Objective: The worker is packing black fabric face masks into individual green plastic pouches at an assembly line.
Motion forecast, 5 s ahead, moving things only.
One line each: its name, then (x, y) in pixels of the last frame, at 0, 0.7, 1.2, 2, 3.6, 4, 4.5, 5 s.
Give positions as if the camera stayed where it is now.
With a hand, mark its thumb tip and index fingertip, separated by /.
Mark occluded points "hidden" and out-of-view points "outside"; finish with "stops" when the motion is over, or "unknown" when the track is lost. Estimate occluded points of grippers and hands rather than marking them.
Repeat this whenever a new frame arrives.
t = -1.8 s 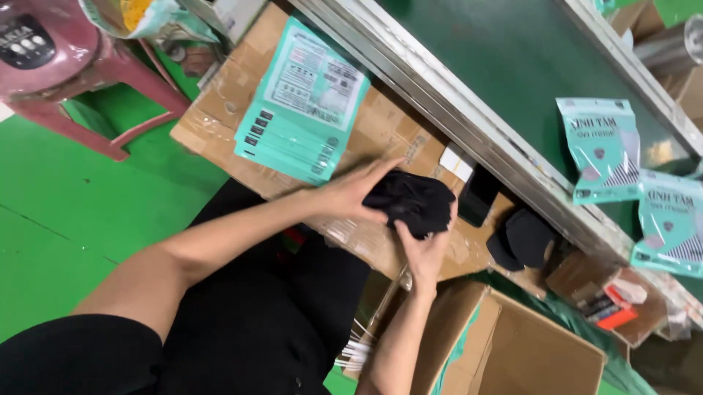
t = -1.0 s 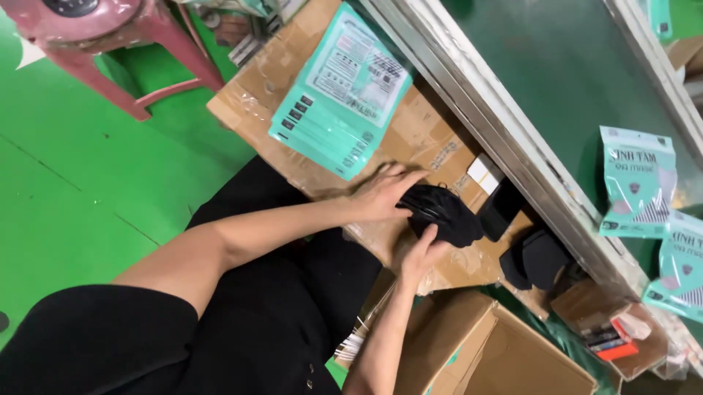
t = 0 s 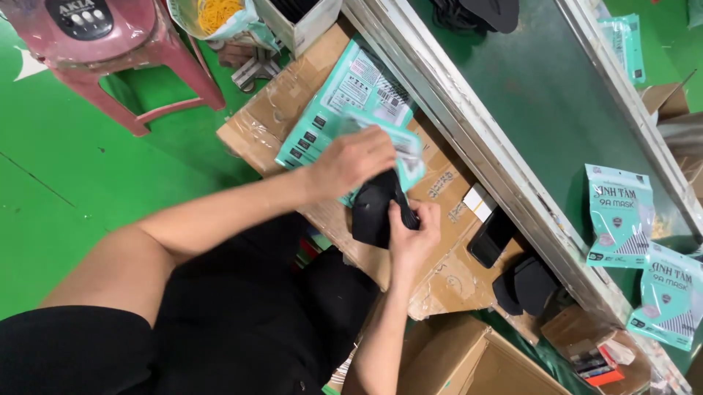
stack of black face masks: (381, 208) (412, 188) (406, 210) (395, 249) (599, 183) stops
green plastic pouch: (381, 151) (404, 134) (415, 224) (413, 250) (599, 183) stops
stack of black face masks: (478, 14) (478, 14) (478, 14) (478, 14) outside (534, 19) (443, 243) (452, 235)
left hand: (386, 173)/(393, 165) (394, 195)/(396, 182) (437, 249)/(448, 230) (421, 222)/(404, 217) outside (497, 20)/(524, 7) (414, 265)/(449, 198) (424, 246)/(449, 199)
right hand: (397, 205)/(408, 205) (401, 228)/(401, 218) (422, 247)/(441, 236) (465, 258)/(472, 255) (416, 183)/(418, 169) (452, 208)/(476, 202) (418, 251)/(478, 240) (432, 248)/(467, 237)

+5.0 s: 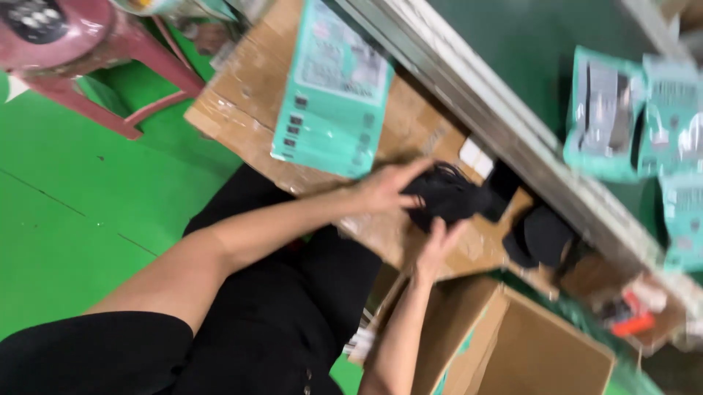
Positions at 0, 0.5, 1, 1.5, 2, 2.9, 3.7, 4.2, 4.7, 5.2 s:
stack of black face masks: (448, 197) (403, 150) (372, 132) (378, 128) (380, 180) (431, 117) (379, 220) (377, 229) hidden hidden
green plastic pouch: (336, 79) (337, 78) (334, 77) (331, 78) (392, 102) (425, 117) (395, 215) (393, 224) (682, 114) (677, 201)
stack of black face masks: hidden hidden outside outside outside outside outside outside outside (470, 139)
left hand: (420, 212)/(440, 159) (348, 110)/(350, 104) (348, 104)/(356, 98) (344, 104)/(353, 97) (382, 135)/(384, 126) (397, 217)/(406, 209) (388, 172)/(381, 164) (400, 195)/(395, 185) outside (466, 150)/(478, 148)
right hand: (431, 214)/(467, 199) (429, 153)/(426, 148) (407, 131)/(407, 122) (410, 128)/(410, 121) (400, 171)/(415, 176) (420, 182)/(418, 180) (464, 219)/(463, 218) (436, 216)/(435, 210) (630, 163)/(693, 154) (460, 183)/(523, 157)

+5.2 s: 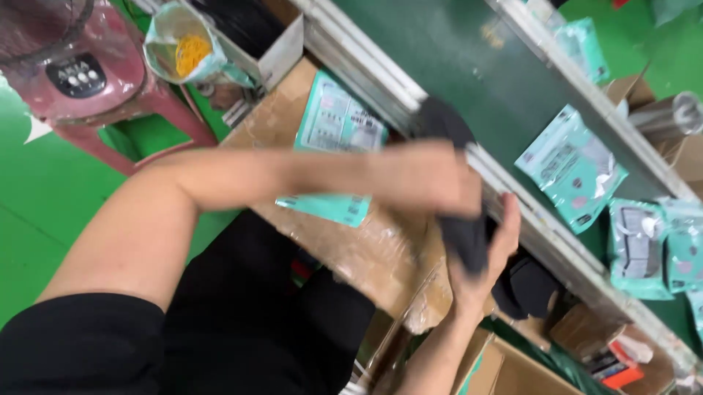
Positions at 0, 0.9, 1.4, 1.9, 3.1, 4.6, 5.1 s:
stack of black face masks: (456, 187) (423, 258) (436, 250) (366, 180) (410, 209) (334, 379) (507, 158)
green plastic pouch: (338, 134) (338, 134) (338, 134) (331, 132) (399, 195) (348, 389) (513, 147)
left hand: (452, 196)/(463, 194) (401, 274)/(432, 219) (371, 202)/(382, 188) (358, 167)/(365, 153) (374, 238)/(375, 223) (361, 324)/(359, 314) (449, 110)/(445, 85)
right hand: (448, 225)/(502, 203) (404, 262)/(462, 242) (439, 263)/(452, 255) (386, 184)/(392, 177) (393, 250)/(394, 238) (407, 325)/(418, 314) (542, 288)/(554, 300)

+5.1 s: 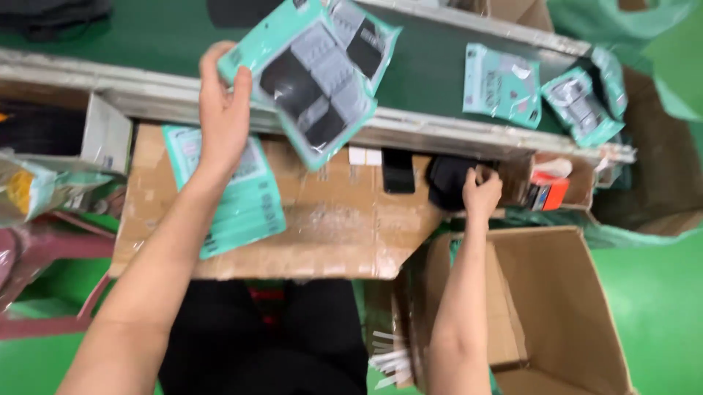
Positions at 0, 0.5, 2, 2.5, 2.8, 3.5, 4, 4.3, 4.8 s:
stack of black face masks: (308, 93) (304, 76) stops
stack of black face masks: (456, 181) (457, 196) (286, 184) (277, 208) (298, 199) (310, 162) (342, 223) (325, 252) (309, 250)
green plastic pouch: (225, 181) (225, 181) (210, 163) (227, 169) (267, 138) (298, 156) (349, 216) (334, 240) (323, 239)
left hand: (254, 87)/(239, 69) (367, 230)/(364, 192) (234, 182)/(232, 178) (223, 173)/(220, 167) (228, 199)/(208, 180) (324, 241)/(326, 230) (333, 209)/(337, 200) (295, 210)/(293, 201) (287, 218)/(283, 207)
right hand: (466, 170)/(482, 171) (448, 203)/(460, 195) (301, 171)/(300, 164) (281, 192)/(291, 192) (304, 187)/(313, 182) (327, 211)/(324, 208) (383, 224)/(404, 206) (389, 217)/(389, 212) (350, 218)/(352, 215)

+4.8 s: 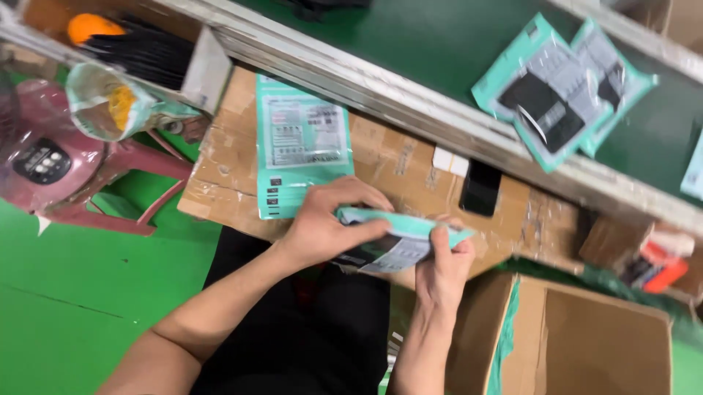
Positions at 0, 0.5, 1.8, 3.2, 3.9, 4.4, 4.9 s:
green plastic pouch: (395, 238) (528, 31) (642, 99) (642, 99) hidden hidden hidden
stack of black face masks: (327, 5) outside (433, 229) (397, 207) (417, 231) (450, 293) (469, 316)
green plastic pouch: (304, 137) (304, 137) (304, 137) (390, 159) (422, 227) (433, 274) (453, 302)
left hand: (382, 218)/(382, 205) (332, 18)/outside (410, 241)/(417, 190) (376, 210)/(373, 194) (437, 283)/(454, 260) (443, 256)/(440, 247) (478, 296)/(483, 292)
right hand: (436, 230)/(437, 227) (475, 91)/(517, 61) (422, 243)/(440, 223) (410, 209)/(427, 197) (443, 266)/(453, 259) (515, 314)/(510, 309) (507, 322)/(503, 321)

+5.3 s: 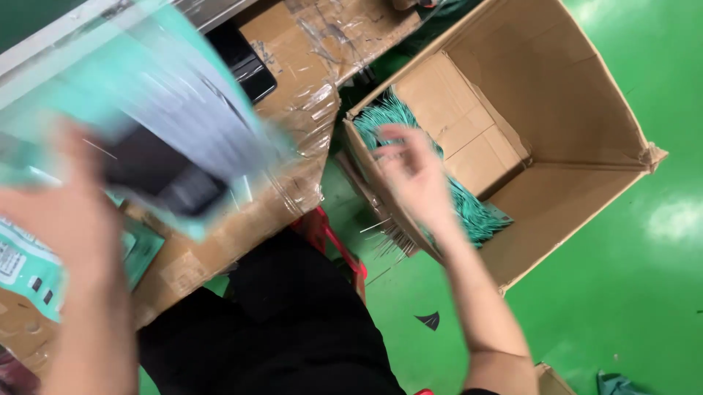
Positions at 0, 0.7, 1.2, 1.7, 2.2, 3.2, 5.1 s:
stack of black face masks: (159, 165) hidden hidden hidden hidden hidden outside
green plastic pouch: (143, 121) hidden hidden hidden hidden hidden outside
bundle of empty green pouches: (445, 176) (440, 139) (493, 106) (500, 98) (497, 109) (484, 100) hidden
left hand: (75, 143)/(94, 138) (42, 79)/(64, 84) (39, 83)/(54, 86) (31, 101)/(61, 81) (34, 104)/(50, 103) (24, 97)/(30, 67) outside
right hand: (382, 161)/(381, 137) (454, 162)/(475, 142) (502, 128)/(524, 94) (489, 133)/(509, 106) (520, 146)/(530, 132) (468, 114)/(495, 80) (304, 168)/(306, 129)

